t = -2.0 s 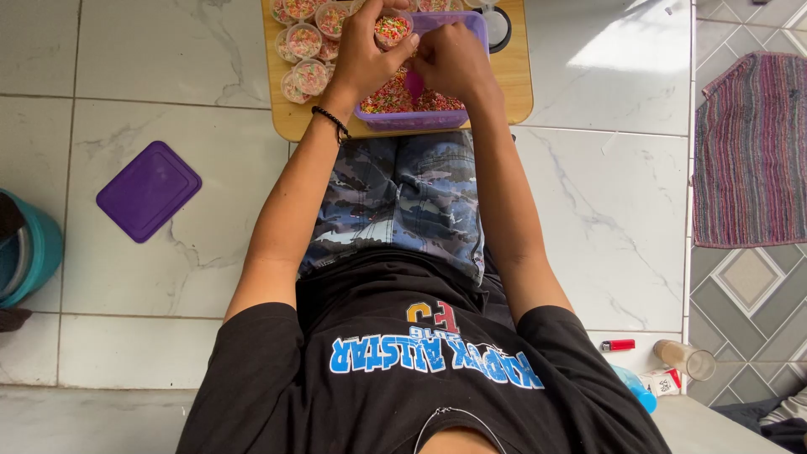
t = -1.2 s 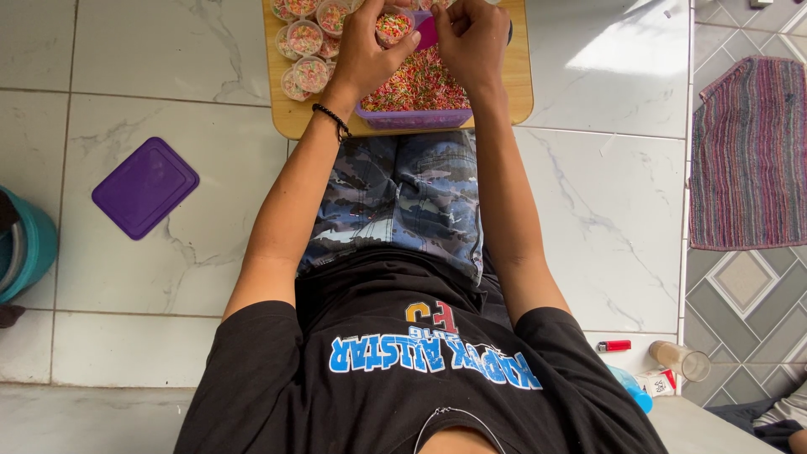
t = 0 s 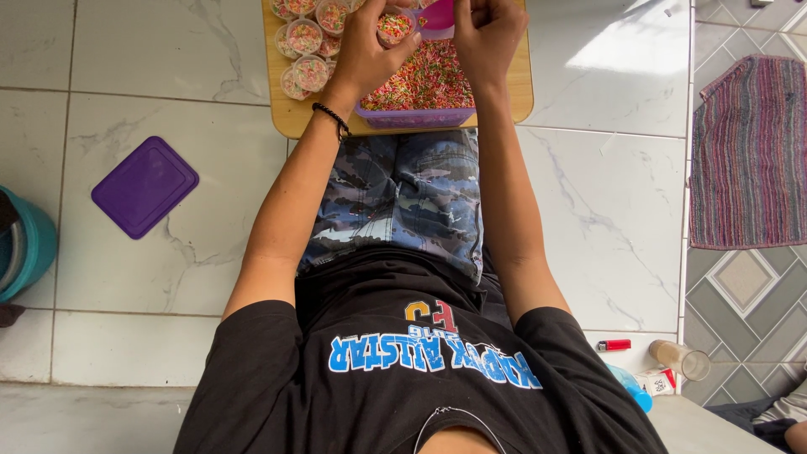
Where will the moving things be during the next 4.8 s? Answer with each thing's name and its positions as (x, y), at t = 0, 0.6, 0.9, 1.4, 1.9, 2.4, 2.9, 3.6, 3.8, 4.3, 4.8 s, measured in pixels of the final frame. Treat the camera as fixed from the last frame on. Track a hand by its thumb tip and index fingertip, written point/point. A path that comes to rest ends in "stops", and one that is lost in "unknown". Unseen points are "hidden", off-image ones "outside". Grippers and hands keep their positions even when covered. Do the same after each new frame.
pink plastic scoop: (436, 15) (439, 10) (420, 57) (414, 81) (427, 26) (436, 15) (440, 14) (445, 12) (445, 12) (429, 18) (421, 47)
right hand: outside/(463, 17) outside/(476, 20) (426, 32)/(437, 43) (420, 52)/(434, 68) outside/(456, 29) outside/(469, 18) outside/(481, 24) outside/(490, 31) outside/(485, 28) outside/(469, 29) (425, 16)/(439, 35)

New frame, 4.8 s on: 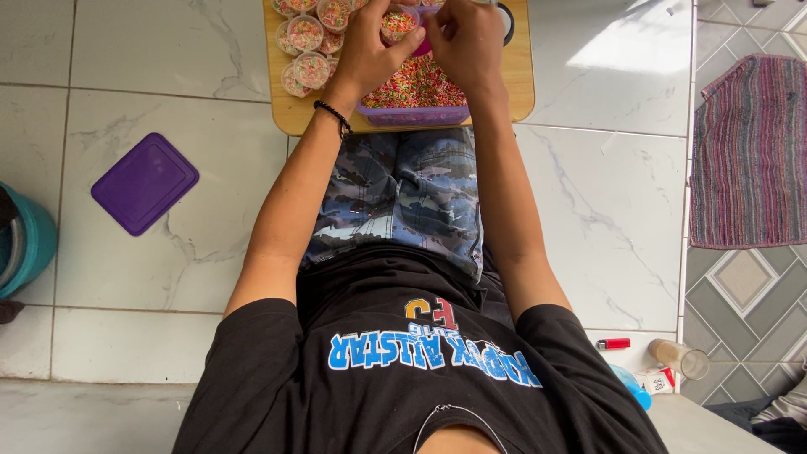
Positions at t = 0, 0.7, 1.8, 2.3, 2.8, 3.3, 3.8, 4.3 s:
pink plastic scoop: (422, 44) (417, 86) (422, 38) (429, 21) (431, 18) stops
right hand: (427, 13)/(441, 32) (432, 69)/(441, 78) (433, 20)/(443, 39) (445, 0)/(461, 29) outside/(461, 24) outside/(461, 23) stops

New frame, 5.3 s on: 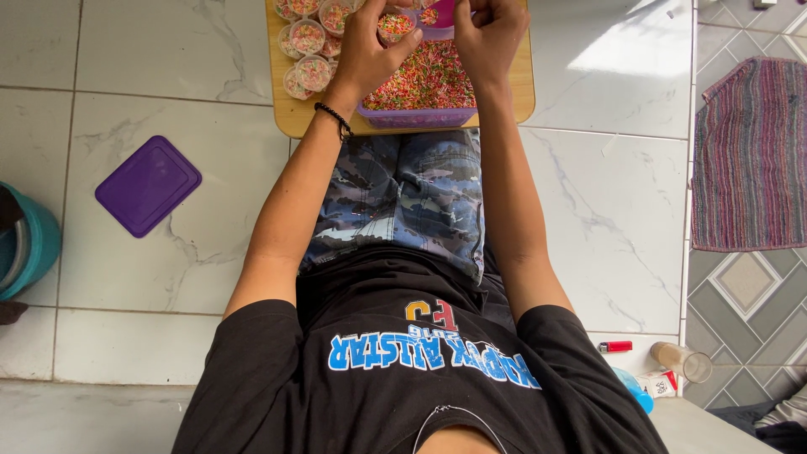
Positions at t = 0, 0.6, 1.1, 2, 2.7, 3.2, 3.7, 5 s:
pink plastic scoop: (439, 14) (440, 15) (444, 10) (438, 15) (426, 43) (420, 85) (417, 67) (418, 78)
left hand: (418, 30)/(412, 4) (418, 31)/(411, 4) (419, 32)/(412, 5) (432, 48)/(411, 21) (411, 46)/(410, 17) (421, 41)/(410, 18) (421, 36)/(404, 12) (422, 33)/(406, 16)
right hand: outside/(472, 23) outside/(474, 24) outside/(478, 21) outside/(470, 25) (439, 26)/(442, 35) (430, 71)/(439, 77) (427, 47)/(438, 57) (427, 56)/(438, 69)

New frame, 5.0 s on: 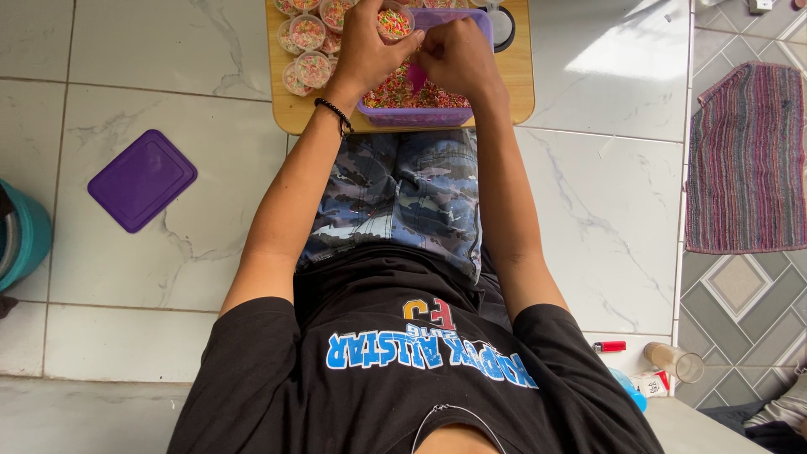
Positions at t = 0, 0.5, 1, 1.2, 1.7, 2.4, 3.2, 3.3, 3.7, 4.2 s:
pink plastic scoop: (417, 76) (423, 43) (429, 29) (436, 20) (437, 17) (439, 16) (444, 6) (428, 23) (433, 22) (417, 82)
left hand: (423, 30)/(407, 12) (419, 25)/(403, 2) (419, 25)/outside (420, 23)/outside (420, 25)/outside (418, 23)/(404, 11) (429, 40)/(417, 9) (432, 45)/(419, 16) (422, 28)/(402, 1) (428, 39)/(410, 8)
right hand: (428, 53)/(437, 67) (431, 21)/(442, 38) (443, 3)/(452, 30) outside/(468, 27) outside/(466, 23) outside/(474, 27) outside/(473, 18) outside/(450, 19) outside/(454, 20) (420, 62)/(438, 70)

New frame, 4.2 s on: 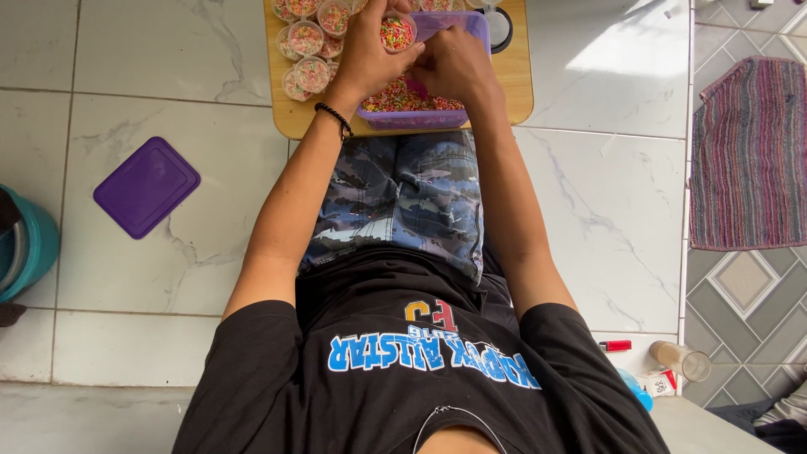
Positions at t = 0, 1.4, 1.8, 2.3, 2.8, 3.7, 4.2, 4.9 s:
pink plastic scoop: (416, 86) (437, 21) (441, 17) (438, 16) (418, 78) (427, 31) (431, 26) (428, 34)
right hand: (419, 65)/(437, 73) outside/(468, 27) outside/(472, 24) outside/(469, 23) (425, 51)/(432, 65) (438, 5)/(461, 32) (450, 2)/(460, 28) (440, 10)/(446, 25)

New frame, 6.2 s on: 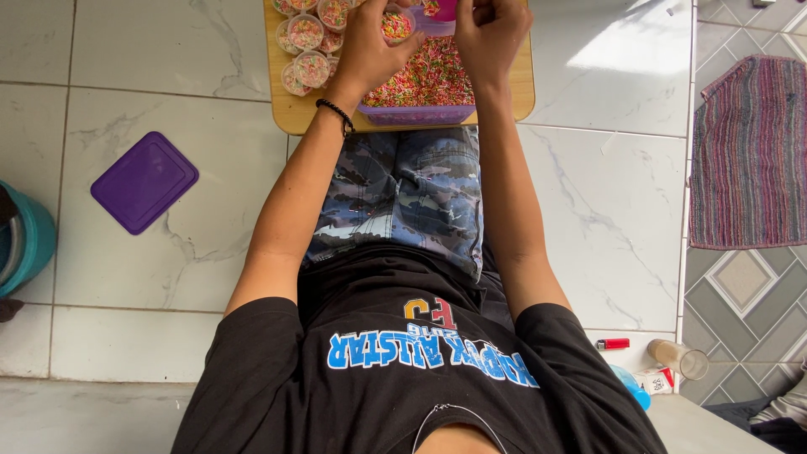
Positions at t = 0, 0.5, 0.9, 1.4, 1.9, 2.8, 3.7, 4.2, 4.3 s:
pink plastic scoop: (440, 9) (432, 10) (426, 16) (414, 82) (421, 44) (430, 19) (443, 4) (416, 86) (417, 82)
left hand: (426, 33)/outside (433, 42)/(420, 14) (423, 30)/(412, 7) (420, 26)/(408, 3) (417, 24)/(408, 1) (418, 23)/outside (419, 22)/(408, 1) stops
right hand: outside/(475, 20) outside/(467, 23) (442, 0)/(455, 23) (426, 67)/(432, 75) (429, 22)/(444, 40) outside/(460, 25) outside/(470, 16) (426, 68)/(436, 77) (427, 60)/(435, 69)

